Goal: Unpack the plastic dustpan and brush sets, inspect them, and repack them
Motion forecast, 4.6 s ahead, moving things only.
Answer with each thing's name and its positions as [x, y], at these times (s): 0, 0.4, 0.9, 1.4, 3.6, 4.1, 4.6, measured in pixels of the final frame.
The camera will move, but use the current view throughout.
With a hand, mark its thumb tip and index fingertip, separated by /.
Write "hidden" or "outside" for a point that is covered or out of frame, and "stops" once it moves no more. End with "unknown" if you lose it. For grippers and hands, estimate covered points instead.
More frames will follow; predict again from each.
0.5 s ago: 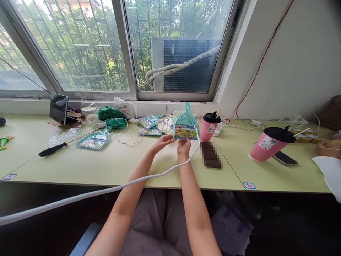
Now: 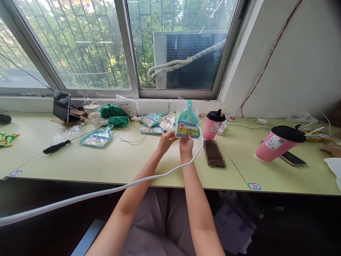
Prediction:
bagged teal dustpan and brush set: [188, 124] [186, 121] [190, 123] [180, 121] [159, 127] [164, 129] [156, 148]
left hand: [180, 137]/[180, 133] [174, 133]/[174, 132] [180, 143]/[180, 146] [147, 117]/[165, 116] [154, 129]/[157, 130] unknown
right hand: [189, 131]/[188, 125] [188, 130]/[187, 124] [192, 131]/[191, 126] [182, 131]/[182, 127] [175, 130]/[181, 129] [175, 134]/[176, 130] [167, 140]/[168, 137]

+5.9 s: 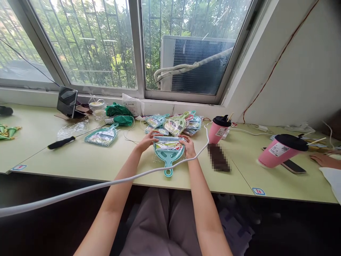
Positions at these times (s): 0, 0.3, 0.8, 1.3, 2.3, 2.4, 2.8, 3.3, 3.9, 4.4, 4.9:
bagged teal dustpan and brush set: [169, 149] [168, 149] [161, 127] [163, 125] [158, 123] [158, 124] [185, 112] [188, 113] stops
teal plastic dustpan: [102, 136] [102, 136] [102, 136] [102, 136] [102, 136] [102, 136] [102, 136] [102, 136] [100, 136] [159, 144] [174, 143]
small teal hand brush: [103, 134] [103, 134] [103, 134] [103, 134] [103, 134] [103, 134] [103, 134] [103, 134] [102, 135] [161, 142] [174, 141]
colourful paper label card: [100, 139] [100, 139] [100, 139] [100, 139] [100, 139] [100, 139] [100, 139] [100, 139] [97, 139] [153, 149] [173, 152]
clear plastic bag: [103, 134] [103, 134] [103, 134] [103, 134] [103, 134] [103, 134] [103, 134] [103, 134] [101, 135] [160, 142] [174, 140]
left hand: [160, 140]/[160, 134] [158, 139]/[158, 133] [150, 136]/[151, 131] [162, 140]/[163, 134] [152, 131]/[151, 132] [149, 129]/[149, 131] [141, 128]/[144, 130] [143, 131]/[145, 131] [112, 142]/[114, 139] [173, 153]/[173, 150] [168, 135]/[167, 139]
right hand: [179, 140]/[182, 137] [181, 138]/[182, 136] [183, 132]/[178, 130] unknown

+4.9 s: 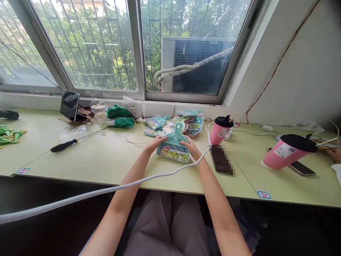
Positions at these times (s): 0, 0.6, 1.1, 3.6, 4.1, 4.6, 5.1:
teal plastic dustpan: [174, 144] [173, 140] [173, 138] hidden [167, 132] [149, 126] [171, 134]
small teal hand brush: [175, 142] [173, 137] [173, 136] hidden [167, 131] [150, 127] [171, 133]
colourful paper label card: [173, 153] [174, 147] [174, 146] [172, 143] [170, 150] [185, 160] [187, 162]
clear plastic bag: [174, 142] [173, 137] [173, 136] hidden [166, 129] [147, 124] [166, 129]
right hand: [180, 141]/[181, 133] [168, 151]/[168, 149] [171, 149]/[170, 150] [171, 145]/[171, 148] [172, 144]/[175, 146] [182, 141]/[182, 140] [174, 143]/[179, 146]

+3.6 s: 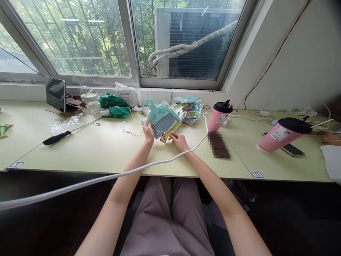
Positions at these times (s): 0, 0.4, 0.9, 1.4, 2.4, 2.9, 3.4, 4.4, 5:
teal plastic dustpan: hidden [165, 121] [146, 116] [169, 123] [170, 124] [165, 129] [168, 138] [154, 140] [152, 141]
small teal hand brush: hidden [164, 120] [146, 116] [168, 122] [169, 124] [165, 128] [169, 136] hidden [184, 145]
colourful paper label card: [170, 132] [168, 139] [184, 148] [186, 150] stops
clear plastic bag: hidden [163, 118] [143, 114] [164, 118] [123, 122] [121, 126] stops
right hand: [169, 135]/[169, 137] [170, 133]/[173, 136] [180, 130]/[180, 129] [172, 133]/[177, 136] [178, 130]/[182, 135] [179, 129]/[184, 139] [172, 133]/[173, 134] unknown

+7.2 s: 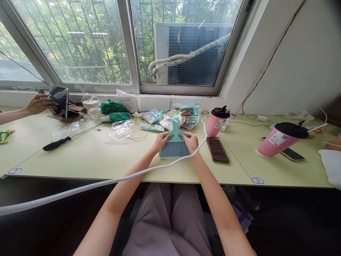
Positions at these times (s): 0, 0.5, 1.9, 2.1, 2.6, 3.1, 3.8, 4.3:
teal plastic dustpan: [174, 143] [174, 143] [171, 136] [163, 132] [161, 132] [161, 133] [165, 130] [168, 131]
small teal hand brush: [175, 142] [175, 142] [171, 135] [162, 131] [161, 132] [161, 132] [163, 128] [166, 129]
colourful paper label card: [190, 157] [190, 157] [190, 157] [190, 157] [178, 160] [182, 139] [169, 132] [172, 133]
left hand: [173, 134]/[173, 136] [171, 134]/[171, 136] [162, 129]/[163, 131] [152, 127]/[154, 129] [149, 128]/[152, 131] [151, 129]/[153, 131] [162, 133]/[157, 129] [168, 135]/[159, 129]
right hand: [180, 133]/[181, 134] [180, 133]/[181, 135] [182, 125]/[180, 127] [188, 138]/[187, 136] [184, 183]/[176, 172] [183, 145]/[177, 141] [163, 139]/[159, 139] unknown

